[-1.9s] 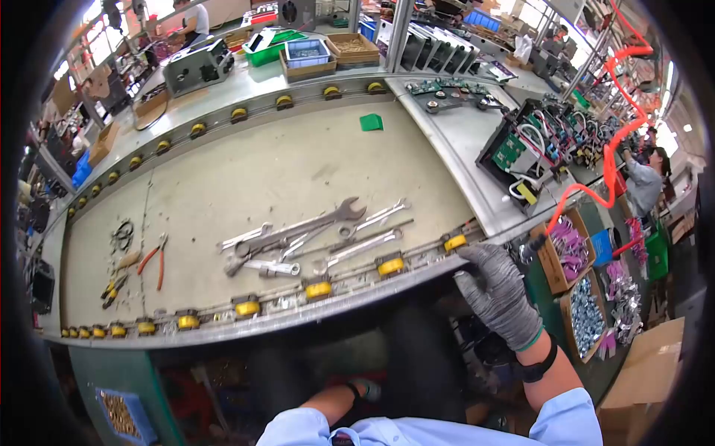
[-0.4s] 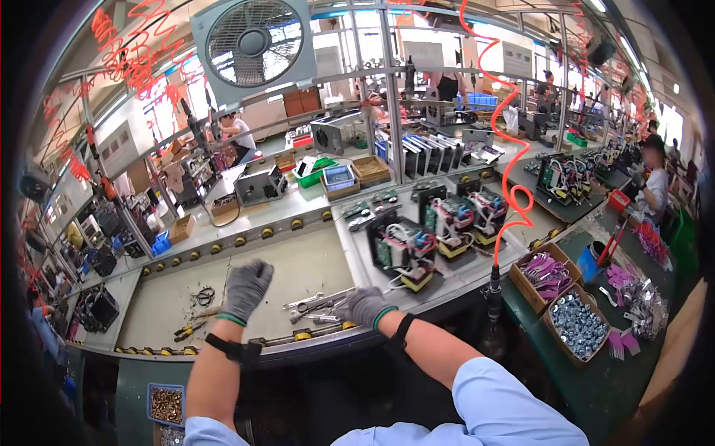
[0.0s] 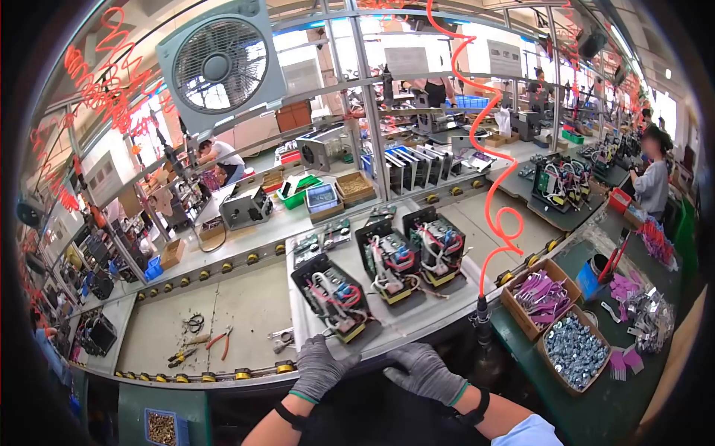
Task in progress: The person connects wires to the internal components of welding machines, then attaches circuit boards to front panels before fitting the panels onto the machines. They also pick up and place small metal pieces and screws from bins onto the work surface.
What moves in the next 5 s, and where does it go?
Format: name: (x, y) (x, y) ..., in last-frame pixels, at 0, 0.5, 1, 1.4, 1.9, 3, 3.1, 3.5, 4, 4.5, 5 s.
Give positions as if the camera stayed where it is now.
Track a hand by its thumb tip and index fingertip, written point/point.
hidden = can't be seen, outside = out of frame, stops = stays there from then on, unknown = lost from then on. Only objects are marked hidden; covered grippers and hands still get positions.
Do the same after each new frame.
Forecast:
grey conveyor pallet: (378, 284) (369, 283) (362, 283) stops
black welding machine chassis with wires: (333, 299) (333, 299) (333, 299) (333, 299) (243, 294) (236, 301) (236, 304) (194, 311) (213, 298) (242, 295) (240, 298)
black welding machine chassis with wires: (389, 260) (389, 260) (389, 260) (378, 257) (367, 253) stops
left hand: (351, 357)/(321, 337) (341, 351)/(304, 328) (324, 340)/(287, 310) (281, 311)/(271, 300) (298, 304)/(300, 298) (300, 316)/(297, 315) (307, 321)/(301, 321) (290, 311)/(288, 300) (293, 304)/(295, 300) (309, 341)/(303, 336) (319, 351)/(315, 348)
right hand: (387, 374)/(391, 357) (403, 343)/(411, 324) (385, 337)/(390, 330) (383, 292)/(389, 291) (327, 325)/(328, 320) (367, 339)/(368, 335) (365, 341)/(366, 336) (331, 322)/(329, 313) (314, 287)/(317, 279) (324, 326)/(345, 323) (320, 323)/(337, 322)

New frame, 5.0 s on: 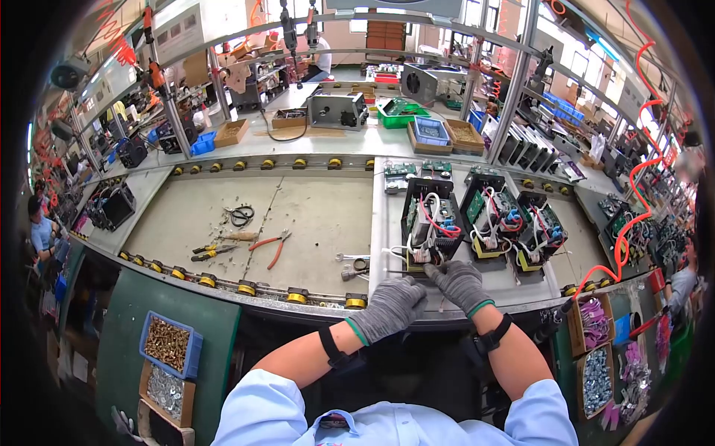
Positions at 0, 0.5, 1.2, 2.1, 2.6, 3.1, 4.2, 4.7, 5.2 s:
black welding machine chassis with wires: (431, 223) (429, 218) (430, 217) (427, 218) (430, 218) (431, 215) hidden (445, 215) (438, 219)
left hand: (424, 302)/(418, 296) (427, 256)/(419, 245) (438, 267)/(431, 251) (415, 266)/(422, 250) stops
right hand: (430, 270)/(441, 273) (439, 264)/(441, 267) (444, 261)/(456, 265) (429, 252)/(425, 268) (426, 261)/(423, 271) (442, 251)/(443, 266) unknown

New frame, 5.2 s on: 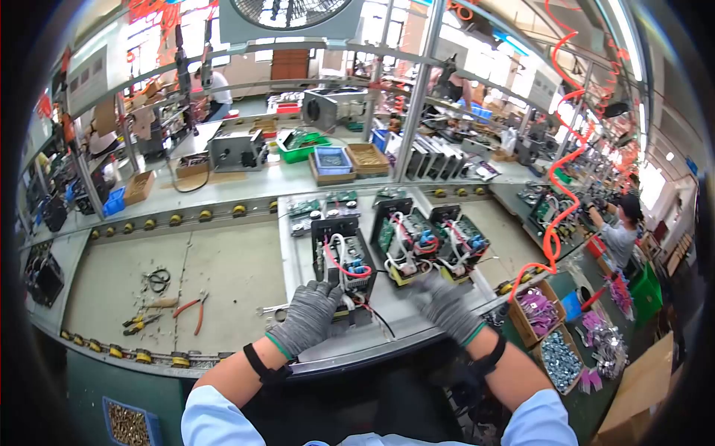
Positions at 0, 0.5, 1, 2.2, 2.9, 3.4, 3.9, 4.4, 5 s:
black welding machine chassis with wires: (342, 259) (334, 247) (327, 249) (264, 257) stops
black welding machine chassis with wires: (404, 240) (403, 240) (402, 242) (345, 248) (341, 247) (341, 250) (343, 250) (346, 251) (345, 244)
left hand: (345, 322)/(339, 293) (328, 298)/(326, 274) (317, 298)/(319, 274) (342, 259)/(328, 264) (341, 253)/(328, 260) (339, 246)/(324, 256) (347, 240)/(330, 244) (348, 261)/(336, 260) (346, 297)/(346, 279)
right hand: (410, 298)/(414, 282) (430, 269)/(431, 267) (408, 287)/(418, 274) (353, 289)/(354, 292) (346, 294)/(350, 291) (342, 296)/(346, 291) (350, 292)/(350, 296) (350, 292)/(351, 293) (346, 301)/(355, 288)

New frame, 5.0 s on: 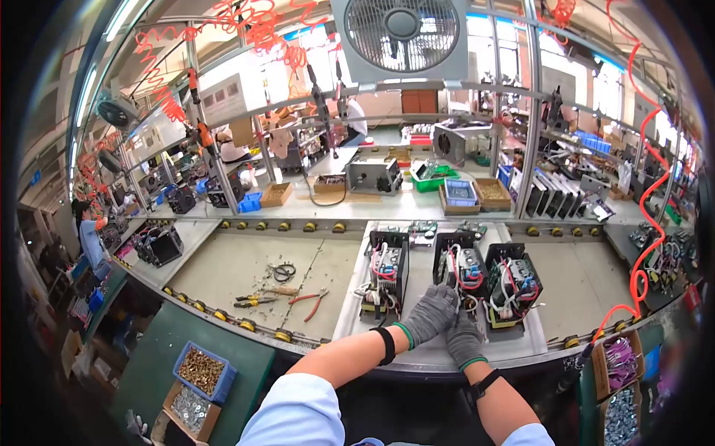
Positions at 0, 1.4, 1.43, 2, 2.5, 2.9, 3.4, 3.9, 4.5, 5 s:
black welding machine chassis with wires: (512, 283) (512, 283) (512, 283) (512, 283) (512, 283) (523, 305) (527, 308) (523, 288) (519, 284) (514, 286)
left hand: (448, 312)/(452, 297) (453, 301)/(446, 296) (454, 301)/(447, 296) (443, 316)/(445, 293) (475, 315)/(479, 298) (539, 290)/(528, 276) (528, 289)/(527, 283) (514, 301)/(511, 290) (511, 318)/(517, 308) (475, 302)/(478, 295)
right hand: (448, 318)/(460, 309) (457, 322)/(463, 314) (457, 322)/(463, 313) outside outside outside (507, 395)/(501, 388) (533, 334)/(535, 334) (532, 316)/(528, 321) (517, 319)/(517, 309)

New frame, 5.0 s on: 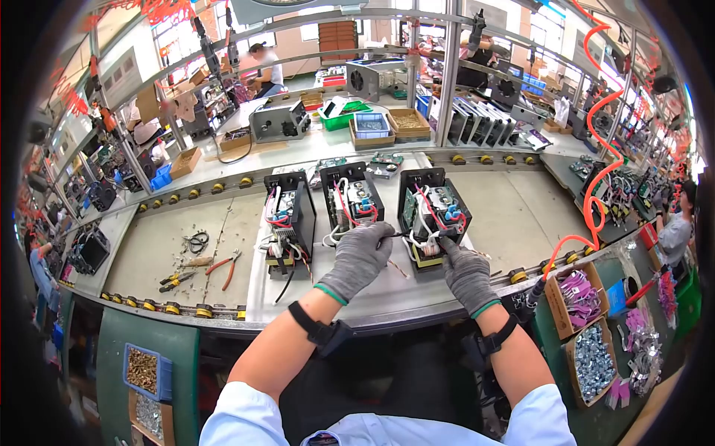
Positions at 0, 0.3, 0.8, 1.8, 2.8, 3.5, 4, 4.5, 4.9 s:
black welding machine chassis with wires: (433, 216) (434, 214) (433, 215) (434, 216) (433, 216) (428, 222) (418, 218) stops
left hand: (388, 240)/(390, 231) (406, 232)/(402, 235) (414, 275)/(409, 269) (420, 283)/(416, 273) (411, 278)/(411, 266) (431, 231)/(415, 240) (425, 215)/(419, 224) (432, 209)/(405, 222) (423, 205)/(412, 213)
right hand: (446, 255)/(444, 244) (456, 245)/(456, 236) (458, 260)/(457, 260) (493, 274)/(495, 273) (424, 245)/(413, 252) (442, 279)/(439, 272) (416, 258)/(417, 252) (412, 257)/(413, 257) (414, 274)/(415, 268)

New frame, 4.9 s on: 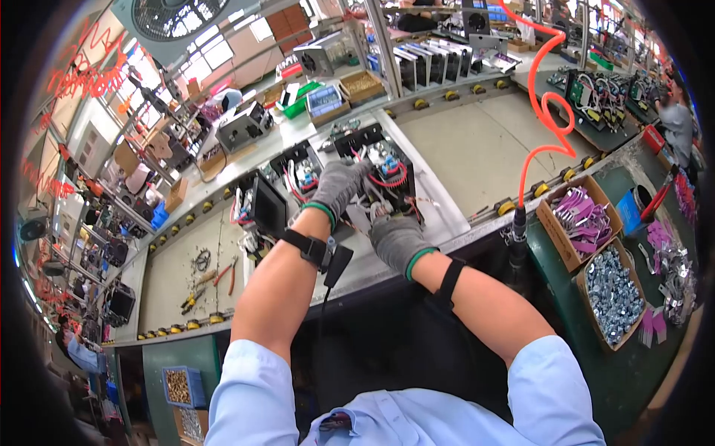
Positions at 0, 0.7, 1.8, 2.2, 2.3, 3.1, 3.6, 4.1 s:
black welding machine chassis with wires: (378, 173) (375, 172) (374, 166) (370, 165) (370, 166) (368, 164) (364, 157) (365, 158)
left hand: (367, 161)/(361, 172) (382, 235)/(373, 199) (380, 226)/(376, 206) (379, 223)/(376, 201) (384, 217)/(373, 202) (325, 228)/(324, 222) (255, 258)/(257, 260) (267, 255)/(264, 253)
right hand: (380, 233)/(382, 226) (386, 231)/(394, 224) (393, 202)/(392, 221) (399, 192)/(391, 205) (397, 214)/(391, 226) (380, 221)/(385, 213) (372, 215)/(375, 206) (319, 235)/(331, 227)

